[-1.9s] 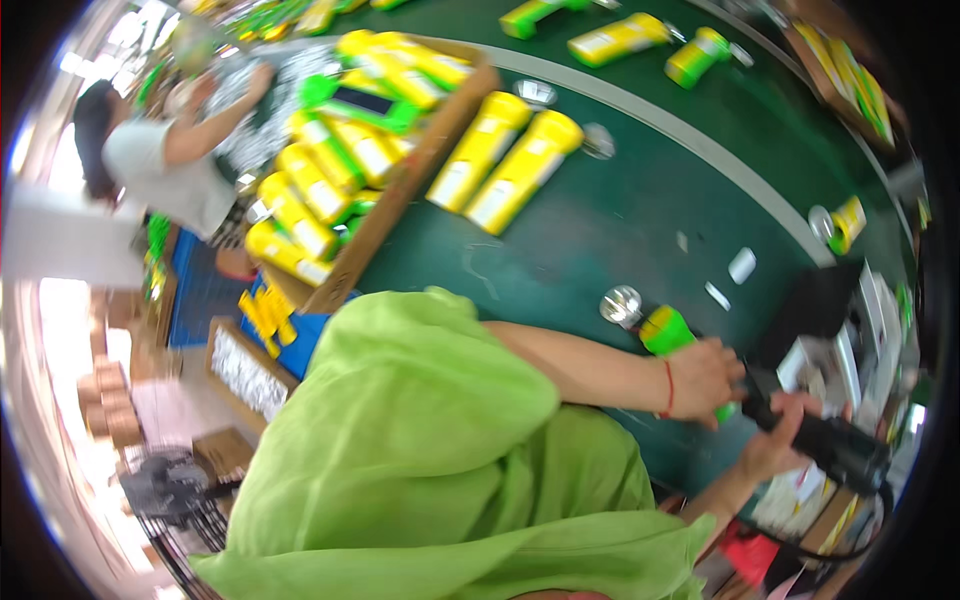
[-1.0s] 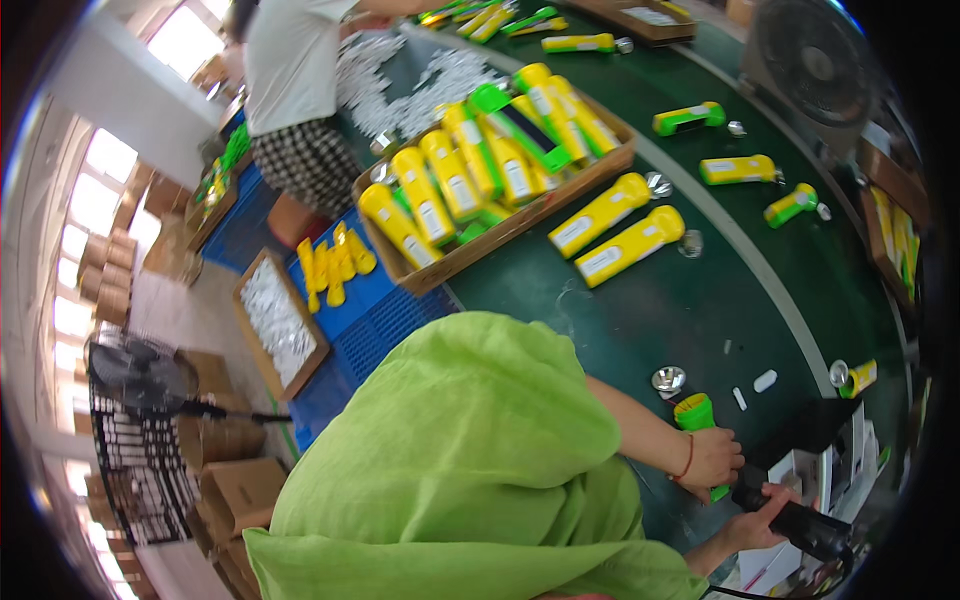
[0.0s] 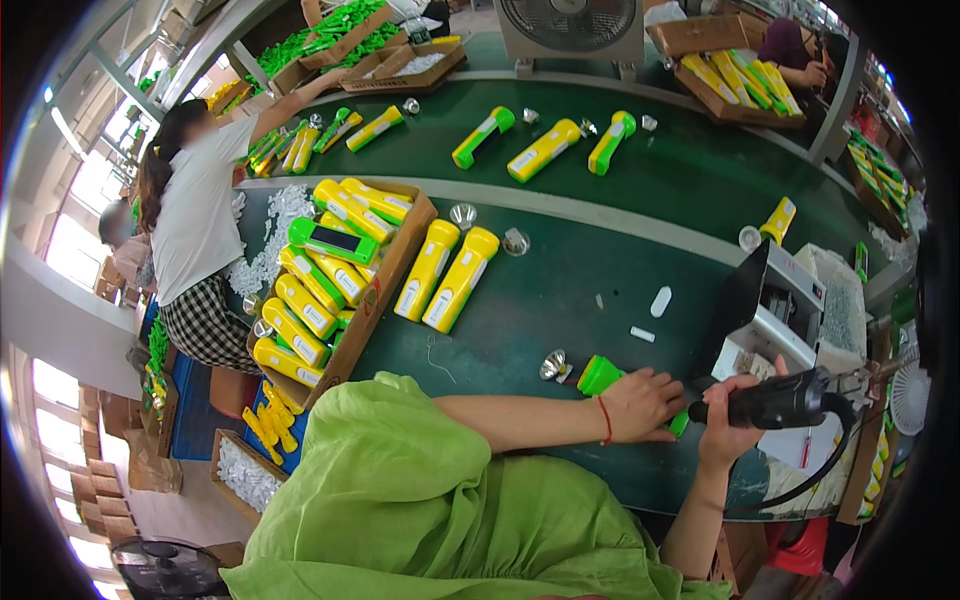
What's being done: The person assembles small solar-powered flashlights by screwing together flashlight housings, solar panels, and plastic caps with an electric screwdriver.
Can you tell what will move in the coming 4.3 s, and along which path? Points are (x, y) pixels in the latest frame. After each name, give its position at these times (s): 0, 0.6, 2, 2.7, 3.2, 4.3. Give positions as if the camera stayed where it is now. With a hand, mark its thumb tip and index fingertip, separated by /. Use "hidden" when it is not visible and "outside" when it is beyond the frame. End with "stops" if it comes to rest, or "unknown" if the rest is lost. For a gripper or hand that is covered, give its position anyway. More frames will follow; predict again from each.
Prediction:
black electric screwdriver: (768, 403) (855, 442) (800, 452) (834, 441) (844, 364) (807, 392)
green and yellow solar flashlight: (633, 394) (657, 395) (661, 394) (670, 396) (693, 408) (701, 415)
left hand: (671, 444)/(683, 406) (681, 436)/(701, 399) (612, 395)/(639, 361) (622, 403)/(648, 367) (652, 418)/(674, 378) (666, 426)/(683, 389)
right hand: (722, 387)/(769, 360) (832, 404)/(879, 385) (756, 411)/(800, 401) (801, 408)/(846, 386) (806, 355)/(839, 322) (735, 359)/(769, 353)

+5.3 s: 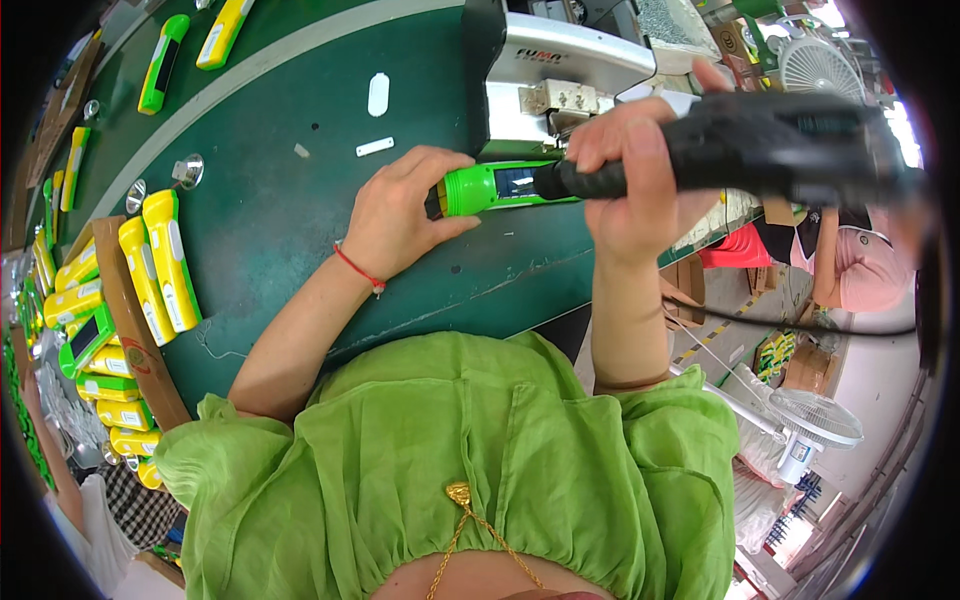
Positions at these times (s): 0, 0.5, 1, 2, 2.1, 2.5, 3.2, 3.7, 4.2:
black electric screwdriver: (735, 150) (687, 231) (650, 259) (647, 161) (779, 227) (665, 224) (679, 207) (688, 216) (691, 210)
green and yellow solar flashlight: (513, 184) (507, 184) (518, 189) (493, 206) (456, 238) outside outside stops
green and yellow solar flashlight: outside outside outside outside outside outside outside (226, 127) (238, 257)
yellow flashlight: (225, 28) (225, 28) (225, 28) (225, 28) (225, 28) (225, 28) outside (183, 133) (198, 281)
left hand: (467, 219)/(465, 166) (470, 216)/(470, 164) (477, 232)/(476, 173) (463, 226)/(460, 179) (403, 250)/(392, 193) (360, 38)/(333, 27) outside (243, 175)/(210, 166) (185, 140)/(140, 118)
right hand: (632, 122)/(689, 56) (534, 189)/(626, 116) (507, 233)/(580, 167) (534, 181)/(615, 107) (648, 221)/(729, 133) (561, 224)/(636, 159) (580, 198)/(648, 140) (579, 211)/(651, 140) (587, 202)/(654, 134)

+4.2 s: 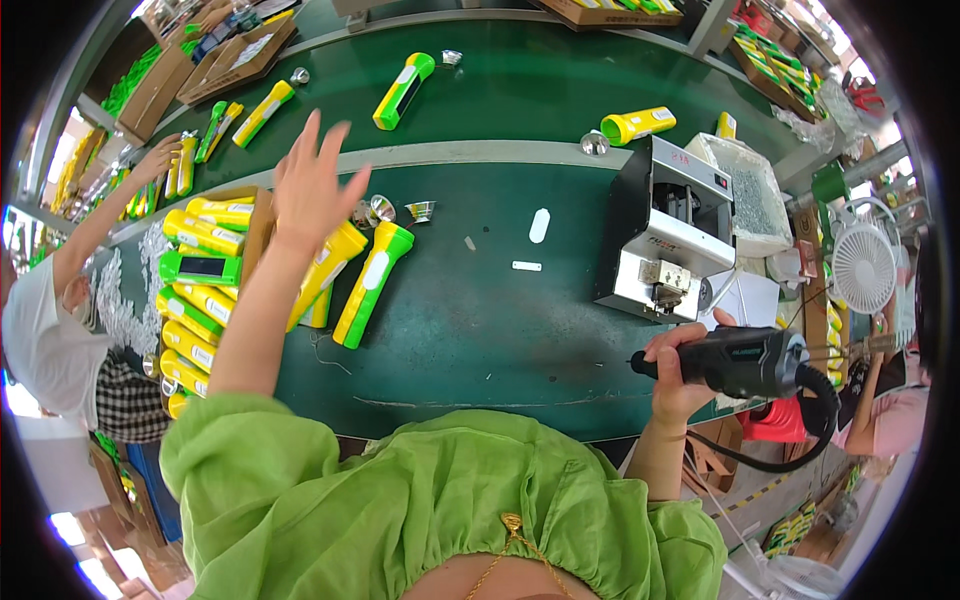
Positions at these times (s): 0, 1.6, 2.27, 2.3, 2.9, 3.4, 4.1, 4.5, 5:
black electric screwdriver: (730, 361) (738, 304) (710, 328) (715, 319) (718, 343) (734, 352) (802, 307) (764, 272) (755, 387)
green and yellow solar flashlight: (403, 90) (541, 337) (548, 341) (551, 337) (511, 360) (511, 360) (564, 338) stops
left hand: (372, 178)/(338, 134) (584, 374)/(586, 330) (592, 375)/(587, 336) (595, 369)/(591, 331) (412, 148)/(410, 140) (269, 120)/(245, 90) (550, 362)/(572, 316) (527, 351)/(543, 309) (531, 350)/(546, 310)
right hand: (664, 345)/(719, 305) (643, 302)/(679, 291) (632, 312)/(686, 288) (632, 311)/(687, 283) (657, 323)/(713, 283) (679, 331)/(735, 293) (739, 272)/(792, 243) (697, 268)/(725, 240) (688, 345)/(742, 319)

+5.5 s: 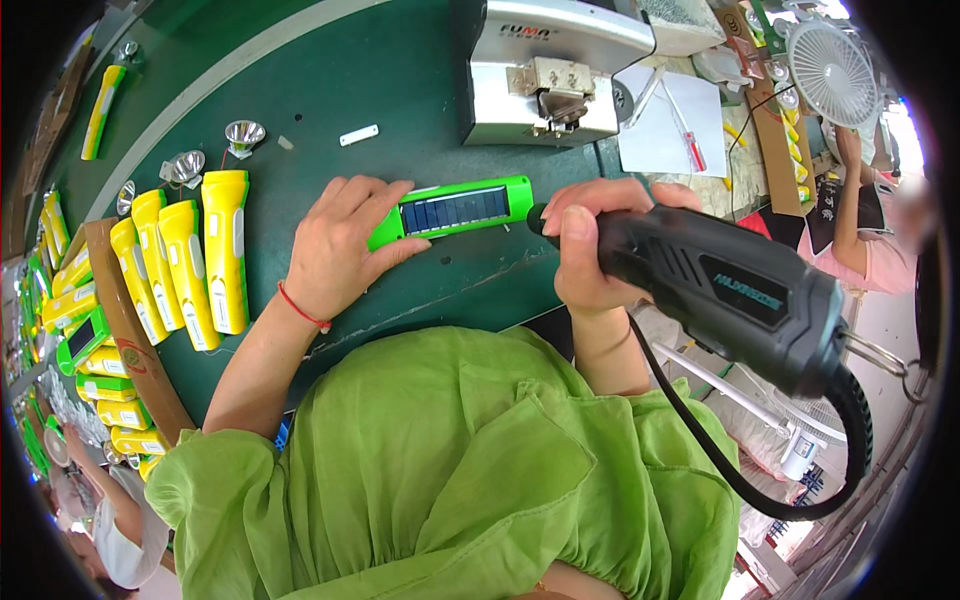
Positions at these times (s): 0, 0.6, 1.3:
black electric screwdriver: (702, 285) (702, 268) (792, 110)
green and yellow solar flashlight: (444, 210) (453, 202) (465, 191)
right hand: (571, 213)/(667, 163) (555, 231)/(646, 170) (674, 53)/(763, 18)

